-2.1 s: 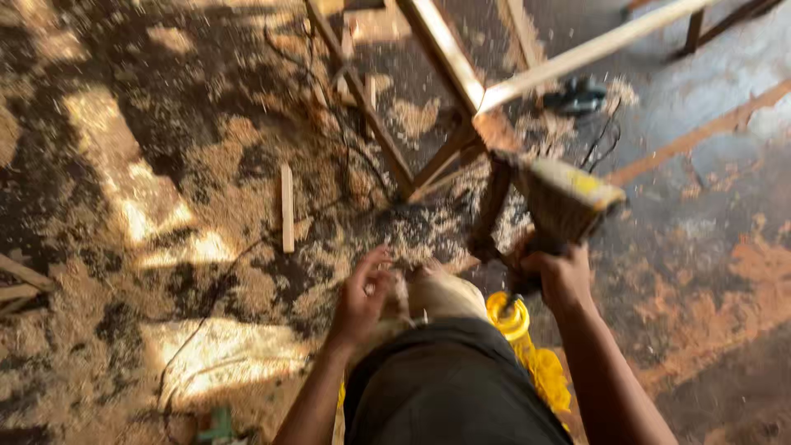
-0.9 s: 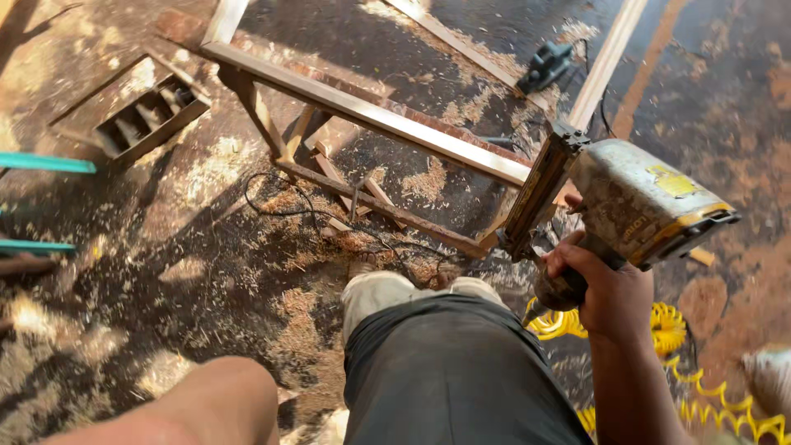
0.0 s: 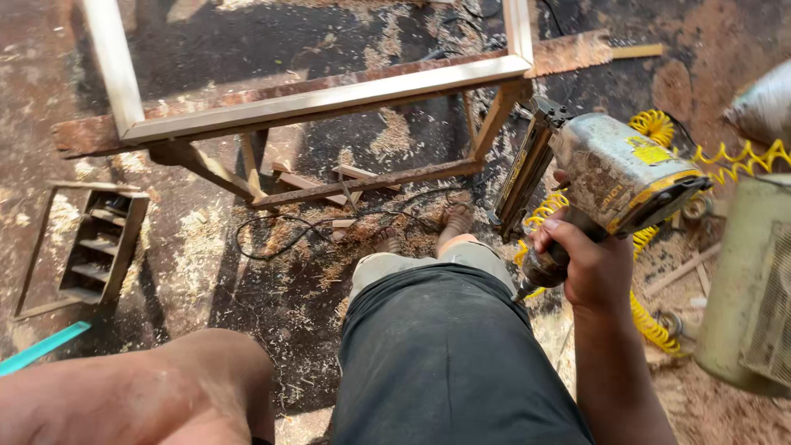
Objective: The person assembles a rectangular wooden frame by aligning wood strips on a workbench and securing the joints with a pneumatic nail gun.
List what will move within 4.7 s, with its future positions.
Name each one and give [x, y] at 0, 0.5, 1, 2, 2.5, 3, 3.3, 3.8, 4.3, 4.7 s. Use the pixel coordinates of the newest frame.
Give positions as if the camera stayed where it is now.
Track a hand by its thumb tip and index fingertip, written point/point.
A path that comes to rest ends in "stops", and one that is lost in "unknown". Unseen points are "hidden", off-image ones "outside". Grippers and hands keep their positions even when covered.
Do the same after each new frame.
pneumatic nail gun: [593, 185] [626, 208] [612, 182] [498, 162] [495, 142] [502, 127] [506, 134] [506, 131] [487, 127] [482, 131]
yellow coiled air hose: [655, 142] [691, 146] [741, 115] [557, 96] [598, 113] [605, 93] [606, 100] [605, 91] [598, 93] [592, 87]
left hand: [214, 320]/[147, 271] [429, 256]/[406, 197] [538, 34]/outside [465, 50]/[471, 40] [483, 65]/[494, 38] [497, 52]/[514, 27] [481, 88]/[516, 40] [506, 54]/outside outside outside
right hand: [552, 222]/[561, 180] [591, 236]/[590, 217] [585, 207]/[587, 179] [471, 174]/[464, 175] [472, 155]/[469, 157] [491, 130]/[488, 117] [493, 139]/[491, 126] [491, 133]/[490, 117] [472, 136]/[469, 121] [467, 136]/[465, 123]

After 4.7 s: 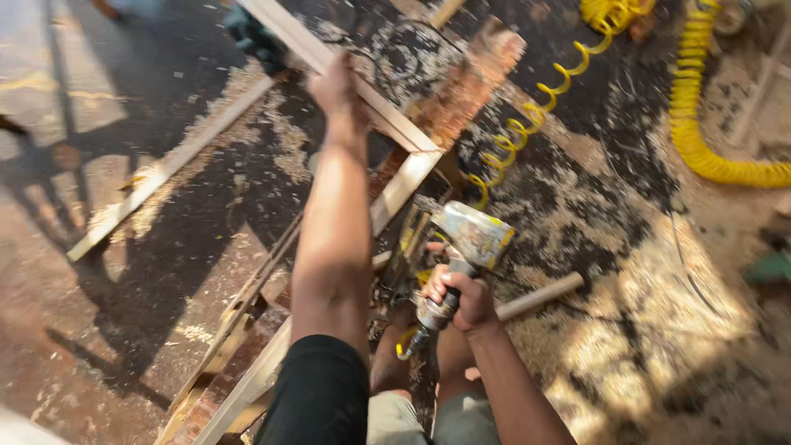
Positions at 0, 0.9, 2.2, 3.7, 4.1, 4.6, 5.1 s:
pneumatic nail gun: [457, 247] [460, 251] [485, 219] [480, 223] [481, 219] [484, 219] [477, 214]
yellow coiled air hose: [544, 101] [528, 110] [555, 120] [546, 130] [544, 116] [552, 124] [550, 122]
left hand: [344, 53]/[335, 56] [346, 59]/[336, 60] [402, 211]/[389, 181] [405, 208]/[398, 170] stops
right hand: [446, 275]/[431, 246] [445, 279]/[430, 249] [477, 246]/[454, 218] [471, 250]/[446, 222] [471, 248]/[450, 223] stops

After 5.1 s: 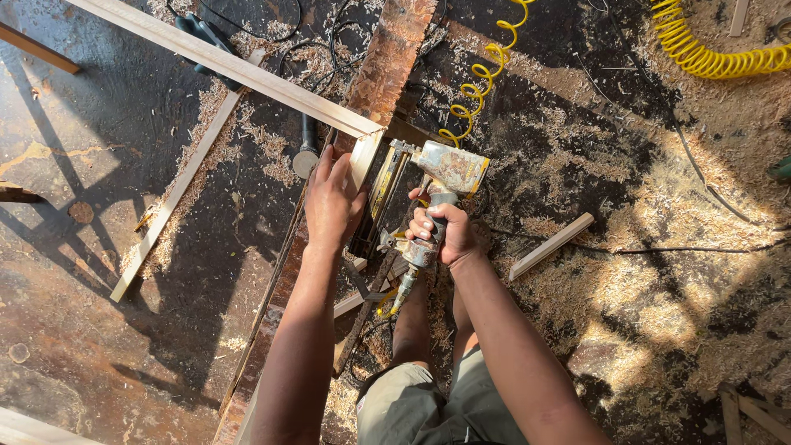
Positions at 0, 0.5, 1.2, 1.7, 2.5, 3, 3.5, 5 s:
pneumatic nail gun: [436, 180] [439, 178] [465, 165] [441, 95] [439, 67] [437, 68] [437, 65] [485, 287]
yellow coiled air hose: [484, 72] [483, 78] [498, 52] outside outside outside outside [477, 223]
left hand: [365, 193]/[346, 155] [363, 195]/[347, 154] [368, 191]/[348, 152] [371, 170]/[343, 153] [331, 150]/[337, 151] [334, 151]/[338, 150] [335, 154]/[340, 153] [278, 374]/[243, 381]
right hand: [433, 211]/[413, 197] [436, 206]/[413, 192] [475, 194]/[446, 183] [476, 101]/[447, 121] [471, 65]/[454, 95] [473, 63]/[456, 92] [471, 61]/[454, 93] [499, 312]/[464, 292]

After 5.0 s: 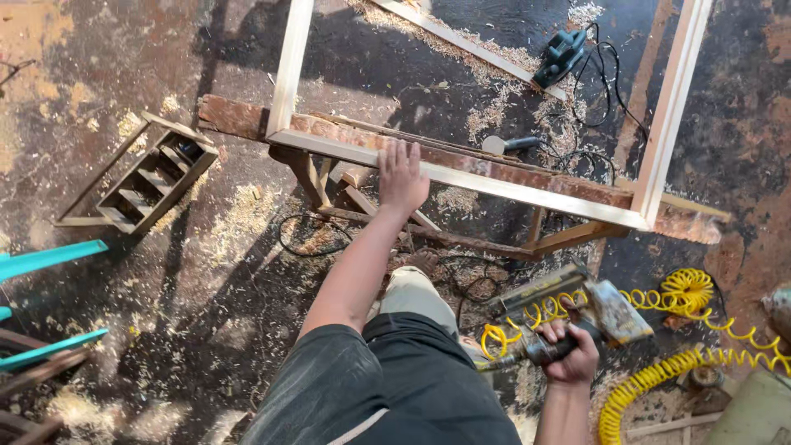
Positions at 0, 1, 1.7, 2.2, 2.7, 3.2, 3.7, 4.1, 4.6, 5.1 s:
pneumatic nail gun: [587, 315] [289, 218] [251, 175] [250, 172] [245, 169] [245, 168] [251, 171] [254, 174] [261, 175] [262, 174]
yellow coiled air hose: [661, 299] [406, 240] [314, 183] [325, 179] [332, 173] [330, 176] [324, 194] [311, 193] [317, 195] [318, 200]
left hand: [423, 169]/[411, 138] [286, 131]/[315, 112] [293, 88]/[287, 87] outside outside outside [317, 90]/[315, 98] [316, 91]/[315, 98] stops
right hand: [573, 330]/[564, 302] [265, 225]/[260, 226] [222, 180]/[240, 163] [226, 179]/[240, 159] [212, 167]/[229, 154] [213, 167]/[232, 152] [225, 179]/[228, 168] [221, 180]/[227, 162] [234, 184]/[237, 167] [235, 184]/[238, 168]

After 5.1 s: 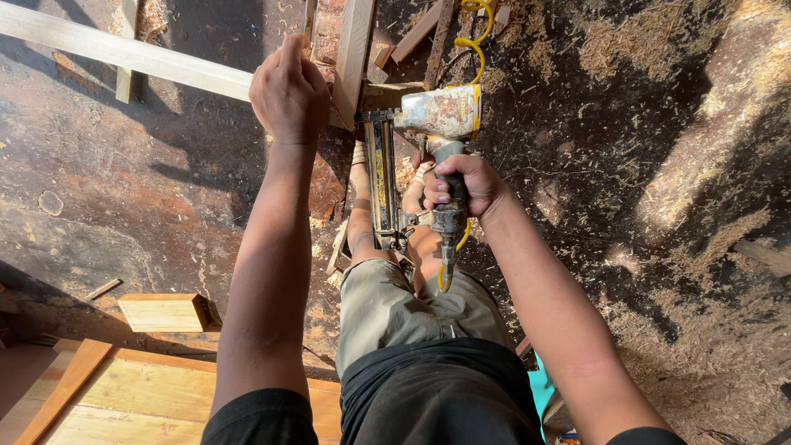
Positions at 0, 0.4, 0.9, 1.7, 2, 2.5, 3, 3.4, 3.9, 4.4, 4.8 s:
pneumatic nail gun: [428, 132] [426, 139] [423, 147] [395, 186] [359, 202] [322, 191] [316, 188] [316, 188] [316, 185] [322, 186] [366, 246]
yellow coiled air hose: [473, 40] [472, 44] [466, 50] [455, 44] [422, 66] [401, 127] [390, 134] [393, 134] [397, 134] [399, 132] [411, 54]
left hand: [294, 55]/[302, 48] [294, 55]/[302, 45] [292, 52]/[301, 45] [306, 44]/[313, 45] [321, 55]/[333, 31] [350, 87]/[344, 14] [336, 79]/[329, 48] [342, 68]/[354, 14] [341, 63]/[355, 9] [346, 71]/[355, 15] [345, 85]/[357, 28]
right hand: [444, 167]/[419, 165] [441, 174]/[414, 170] [435, 182]/[404, 177] [387, 214]/[381, 205] [348, 216]/[347, 214] [296, 208]/[306, 174] [284, 194]/[296, 165] [285, 194]/[296, 162] [285, 192]/[296, 160] [294, 195]/[302, 174] [350, 256]/[360, 222]

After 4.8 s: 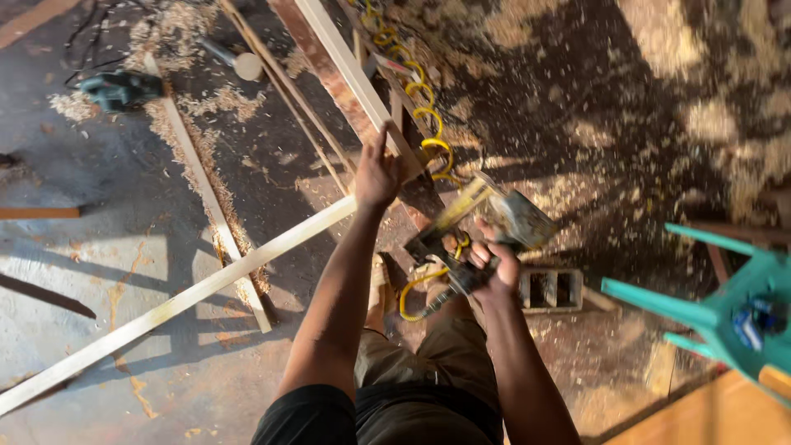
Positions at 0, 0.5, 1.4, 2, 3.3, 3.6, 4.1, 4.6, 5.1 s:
pneumatic nail gun: [497, 229] [662, 87] outside outside outside outside outside outside outside
yellow coiled air hose: [420, 101] [456, 46] outside outside outside outside outside outside outside
left hand: [399, 156]/[383, 120] [402, 158]/[403, 144] outside outside outside outside outside outside outside
right hand: [493, 243]/[478, 219] [653, 110]/[624, 87] outside outside outside outside outside outside outside

